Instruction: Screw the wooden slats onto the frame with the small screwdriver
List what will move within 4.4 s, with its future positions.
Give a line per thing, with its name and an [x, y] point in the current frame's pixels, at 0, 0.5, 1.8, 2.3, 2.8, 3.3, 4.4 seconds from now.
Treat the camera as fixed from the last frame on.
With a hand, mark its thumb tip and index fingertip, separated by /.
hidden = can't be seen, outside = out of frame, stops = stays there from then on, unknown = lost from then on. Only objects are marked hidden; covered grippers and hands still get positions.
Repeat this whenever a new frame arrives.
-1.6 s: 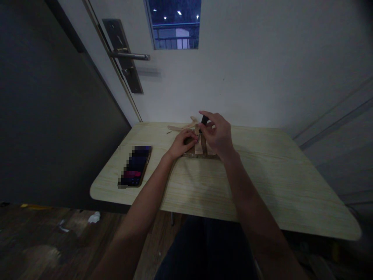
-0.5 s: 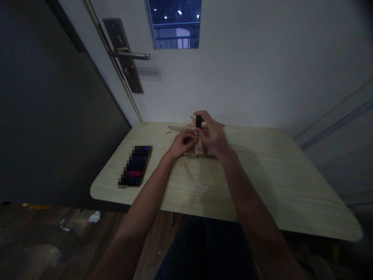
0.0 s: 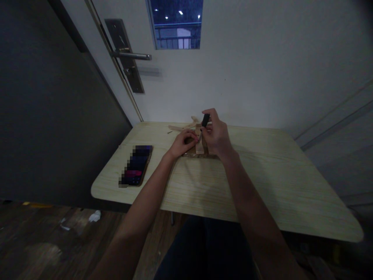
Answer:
right hand: [203, 129]/[201, 114] [199, 127]/[194, 113] [199, 127]/[197, 115] [200, 125]/[192, 114] [198, 124]/[193, 115] [201, 123]/[196, 114] [199, 123]/[196, 114]

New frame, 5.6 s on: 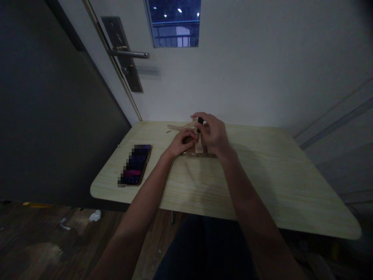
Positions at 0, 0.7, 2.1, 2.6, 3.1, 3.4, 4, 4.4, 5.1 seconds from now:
left hand: [197, 142]/[196, 141] [197, 142]/[196, 141] [197, 142]/[196, 141] [197, 142]/[196, 141] [198, 141]/[196, 141] [200, 143]/[196, 141] [204, 157]/[199, 146] [199, 153]/[197, 147] [197, 152]/[195, 149]

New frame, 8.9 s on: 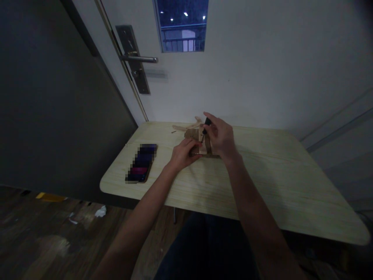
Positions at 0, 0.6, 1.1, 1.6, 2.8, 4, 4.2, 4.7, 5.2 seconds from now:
right hand: [205, 125]/[202, 115] [206, 124]/[202, 117] [202, 127]/[201, 121] [205, 125]/[206, 119] [200, 128]/[199, 121] [201, 127]/[198, 116] [206, 127]/[199, 115] [198, 129]/[201, 125] [208, 127]/[200, 115]

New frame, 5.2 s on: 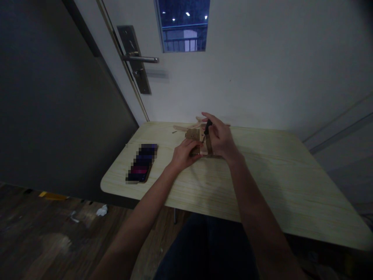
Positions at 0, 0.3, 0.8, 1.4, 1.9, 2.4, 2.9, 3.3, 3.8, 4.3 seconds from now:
right hand: [209, 128]/[201, 115] [203, 128]/[203, 122] [200, 130]/[198, 124] [204, 128]/[204, 118] [207, 127]/[204, 118] [209, 125]/[200, 117] [204, 126]/[202, 119] [205, 127]/[197, 120] [206, 125]/[201, 120] [205, 126]/[202, 117]

